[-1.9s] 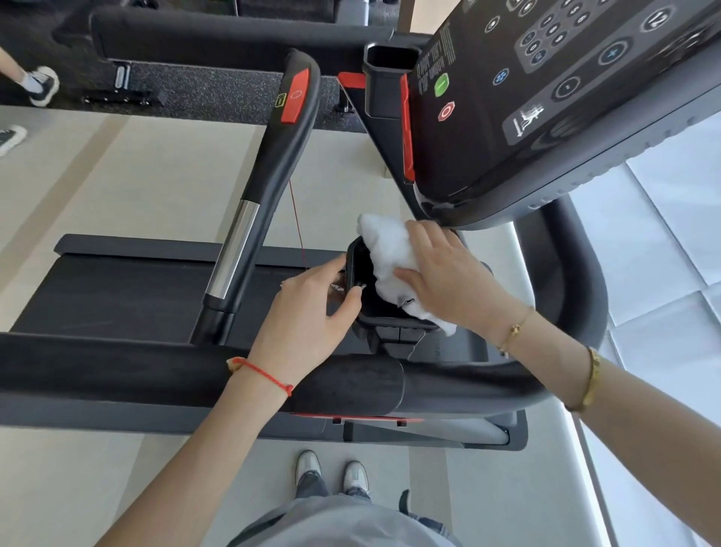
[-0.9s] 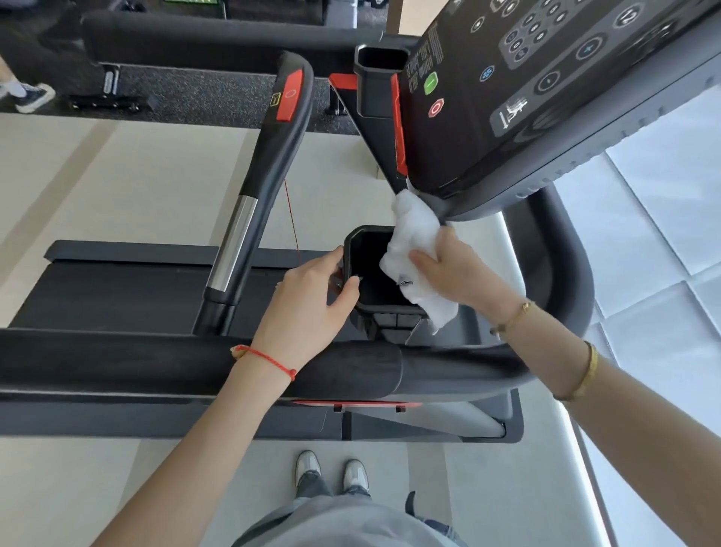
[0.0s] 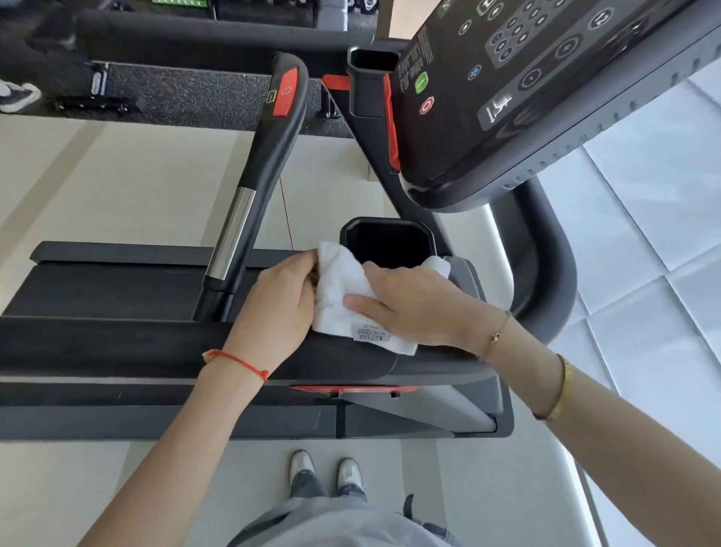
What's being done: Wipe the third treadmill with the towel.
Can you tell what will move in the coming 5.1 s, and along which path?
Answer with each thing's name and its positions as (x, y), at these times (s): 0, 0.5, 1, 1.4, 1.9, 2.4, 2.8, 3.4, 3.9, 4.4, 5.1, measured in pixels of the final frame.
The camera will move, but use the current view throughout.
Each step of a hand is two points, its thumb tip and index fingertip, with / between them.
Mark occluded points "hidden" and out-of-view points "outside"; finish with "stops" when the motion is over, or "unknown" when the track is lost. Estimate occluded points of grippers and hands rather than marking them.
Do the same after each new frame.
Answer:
white towel: (355, 299) (345, 276) (368, 292) (411, 292) (412, 261) (402, 251) (363, 242) (364, 243) (405, 249) (417, 258) (415, 261)
left hand: (301, 272)/(321, 275) (307, 269)/(320, 235) (335, 266)/(339, 249) (352, 260)/(344, 222) (353, 263)/(341, 219) (352, 262)/(342, 221) (353, 264)/(349, 246) (352, 264)/(345, 231) stops
right hand: (349, 299)/(381, 297) (336, 267)/(355, 277) (361, 296)/(375, 287) (405, 318)/(442, 274) (416, 270)/(428, 262) (409, 258)/(425, 216) (362, 240)/(356, 207) (370, 238)/(370, 210) (413, 255)/(424, 217) (416, 264)/(434, 269) (412, 263)/(425, 267)

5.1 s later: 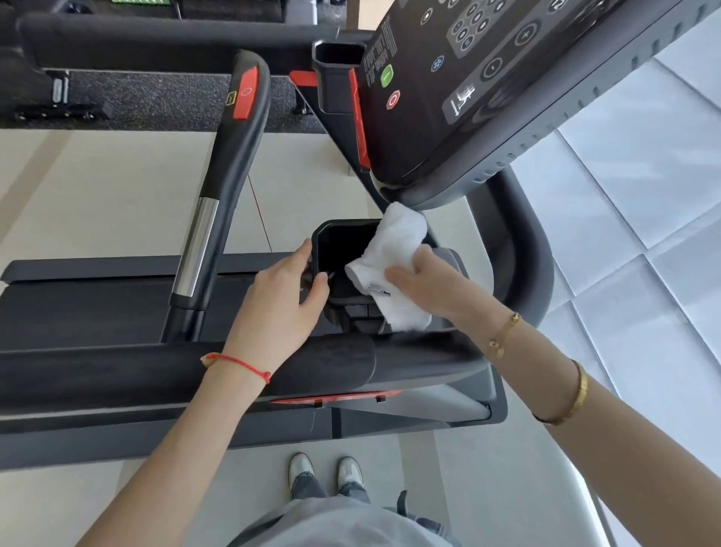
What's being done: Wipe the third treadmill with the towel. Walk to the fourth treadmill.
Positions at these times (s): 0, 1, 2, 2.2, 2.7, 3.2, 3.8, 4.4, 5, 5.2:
white towel: (391, 263) (338, 300) (168, 359) (59, 367) outside outside outside outside outside outside
left hand: (323, 270)/(315, 231) (272, 313)/(282, 291) (75, 389)/(90, 359) outside outside outside outside outside outside outside
right hand: (387, 265)/(401, 268) (349, 302)/(361, 309) (156, 385)/(189, 332) (36, 397)/(83, 341) outside outside outside outside outside outside

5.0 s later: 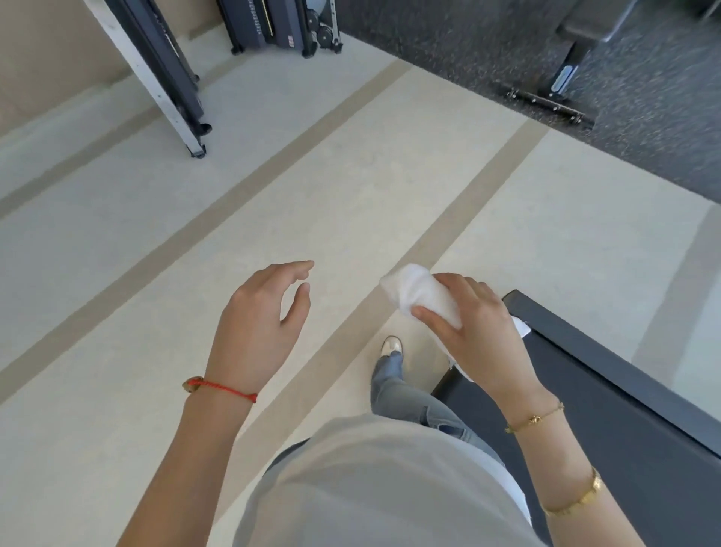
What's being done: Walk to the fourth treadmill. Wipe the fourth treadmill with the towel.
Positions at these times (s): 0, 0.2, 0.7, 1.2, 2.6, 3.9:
white towel: (430, 301) (477, 220) (575, 133) (687, 71) outside outside
left hand: (301, 288)/(310, 269) (365, 191)/(374, 177) (491, 88)/(501, 82) (622, 21)/(633, 22) outside outside
right hand: (418, 309)/(432, 288) (466, 221)/(479, 211) (567, 128)/(579, 132) (680, 61)/(692, 72) outside outside

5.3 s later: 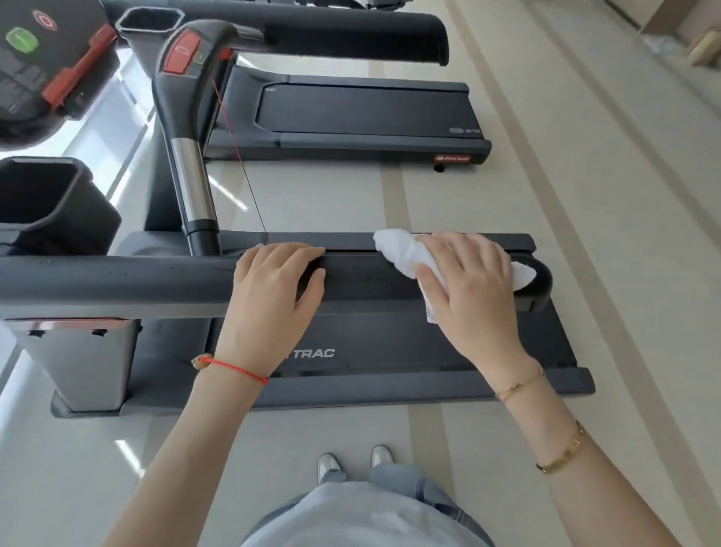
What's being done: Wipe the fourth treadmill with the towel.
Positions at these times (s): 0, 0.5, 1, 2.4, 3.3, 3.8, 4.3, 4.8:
white towel: (422, 262) (453, 261) (494, 258) (535, 259) (377, 251) (230, 263) (203, 258) (184, 257)
left hand: (314, 273)/(317, 256) (350, 272)/(355, 259) (420, 269)/(419, 255) (458, 264)/(449, 258) (282, 261)/(288, 245) (141, 256)/(158, 247) (139, 260)/(157, 257) (139, 259)/(151, 270)
right hand: (427, 260)/(426, 242) (453, 259)/(458, 243) (496, 254)/(496, 246) (542, 259)/(524, 248) (377, 252)/(378, 238) (232, 276)/(236, 239) (195, 269)/(215, 240) (176, 273)/(194, 240)

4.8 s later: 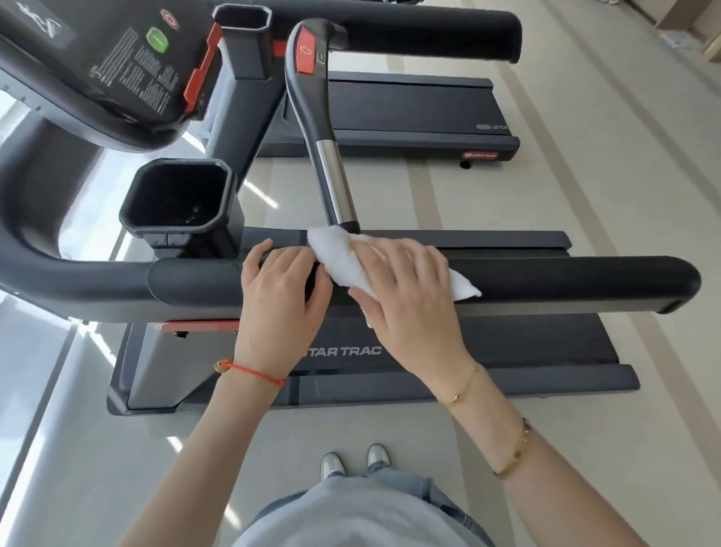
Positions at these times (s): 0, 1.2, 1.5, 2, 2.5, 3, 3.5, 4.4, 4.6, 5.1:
white towel: (358, 262) (413, 259) (534, 253) (646, 251) (704, 273) (681, 257) (683, 260) (585, 257) (539, 256) (400, 256)
left hand: (317, 264)/(321, 274) (333, 266)/(337, 258) (432, 265)/(436, 256) (585, 268)/(578, 258) (638, 258)/(611, 260) (638, 257)/(612, 258) (638, 258)/(612, 261) (553, 277)/(544, 264) (499, 276)/(495, 262) (296, 267)/(300, 252)
right hand: (357, 277)/(364, 244) (415, 264)/(424, 244) (537, 245)/(536, 246) (657, 247)/(643, 241) (706, 266)/(696, 278) (689, 257)/(664, 254) (692, 265)/(672, 250) (588, 263)/(574, 244) (549, 258)/(527, 235) (399, 255)/(382, 231)

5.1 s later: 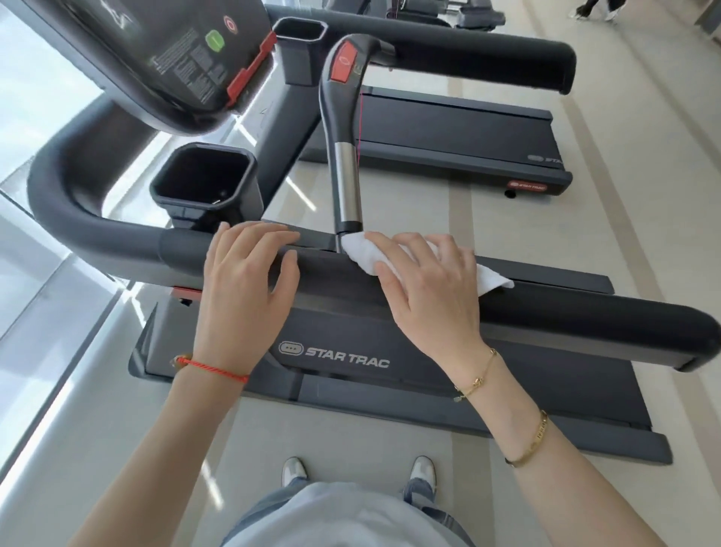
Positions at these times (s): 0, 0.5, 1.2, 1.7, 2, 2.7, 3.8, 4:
white towel: (389, 259) (230, 234) (202, 241) (203, 233) (268, 185) (207, 150) (220, 146) (222, 150)
left hand: (284, 251)/(293, 239) (142, 230)/(161, 228) (143, 226)/(160, 222) (131, 212)/(151, 203) (134, 169)/(142, 150) (173, 169)/(178, 151) (170, 166)/(177, 146) (169, 164)/(176, 143)
right hand: (387, 257)/(376, 233) (212, 235)/(220, 211) (201, 261)/(187, 218) (206, 249)/(182, 209) (270, 151)/(271, 126) (212, 155)/(190, 141) (212, 141)/(195, 120) (207, 145)/(207, 131)

